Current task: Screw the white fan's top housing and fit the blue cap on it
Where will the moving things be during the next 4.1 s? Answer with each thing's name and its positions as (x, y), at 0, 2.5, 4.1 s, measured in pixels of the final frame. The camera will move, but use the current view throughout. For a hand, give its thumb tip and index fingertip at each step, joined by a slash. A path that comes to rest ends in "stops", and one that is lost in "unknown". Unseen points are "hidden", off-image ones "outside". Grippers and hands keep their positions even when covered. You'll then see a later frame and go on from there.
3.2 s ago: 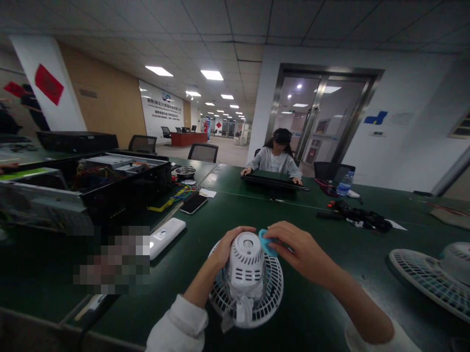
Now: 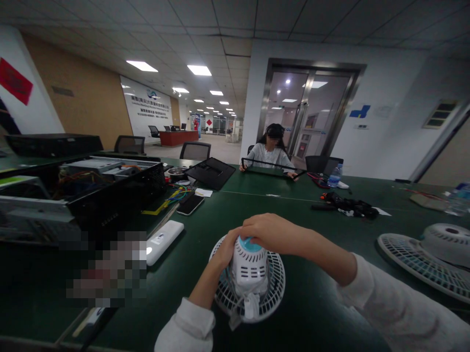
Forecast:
right hand: (251, 241)/(242, 242) (251, 232)/(245, 227) (248, 242)/(250, 236)

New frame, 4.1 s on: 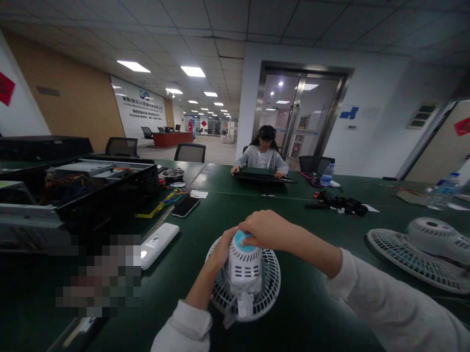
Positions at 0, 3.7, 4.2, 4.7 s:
right hand: (244, 242)/(245, 235) (251, 234)/(242, 233) (254, 243)/(241, 237) (247, 241)/(247, 236)

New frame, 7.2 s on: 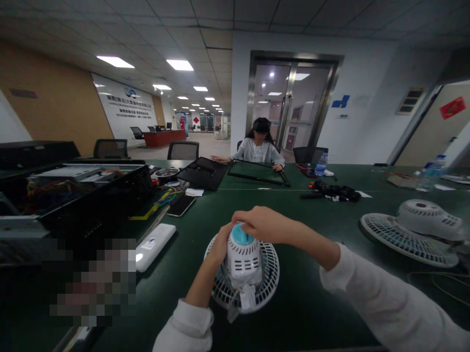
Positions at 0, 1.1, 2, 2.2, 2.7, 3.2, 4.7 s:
right hand: (243, 226)/(235, 226) (250, 235)/(238, 231) (241, 228)/(237, 220) (242, 227)/(236, 218) (251, 232)/(238, 231) (244, 238)/(240, 230) (248, 238)/(237, 234)

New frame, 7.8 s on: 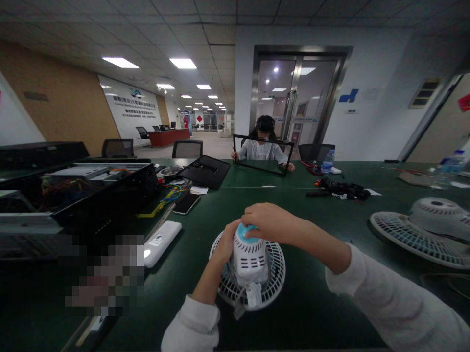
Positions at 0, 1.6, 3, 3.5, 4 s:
white fan: (250, 264) (249, 263) (280, 265) (340, 216) (353, 218)
round blue cap: (248, 233) (246, 233) (303, 233) (379, 238) (377, 246)
left hand: (236, 228)/(243, 223) (235, 229)/(243, 224) (257, 264)/(246, 262) (344, 229)/(336, 206) (357, 222)/(357, 199)
right hand: (248, 233)/(247, 230) (244, 230)/(247, 225) (300, 227)/(309, 238) (372, 237)/(364, 238) (371, 248)/(368, 244)

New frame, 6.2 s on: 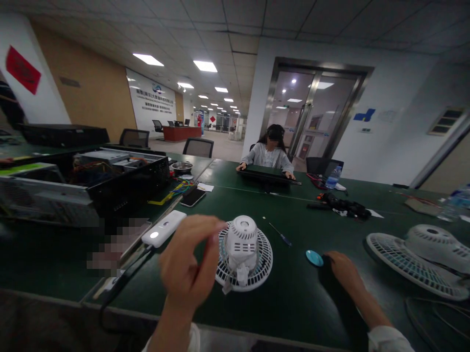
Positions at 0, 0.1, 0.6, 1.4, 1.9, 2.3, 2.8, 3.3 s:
small blue-handled screwdriver: (281, 235) (281, 235) (281, 235) hidden hidden hidden (280, 234) (285, 199)
left hand: (208, 253)/(214, 244) (230, 213)/(232, 206) (243, 230)/(249, 213) (243, 238)/(246, 216) stops
right hand: (329, 258)/(323, 256) (334, 259)/(323, 257) (338, 261)/(327, 262) (245, 229)/(245, 231) (246, 229)/(247, 233) (253, 230)/(246, 235) (277, 224)/(278, 222) (286, 199)/(285, 199)

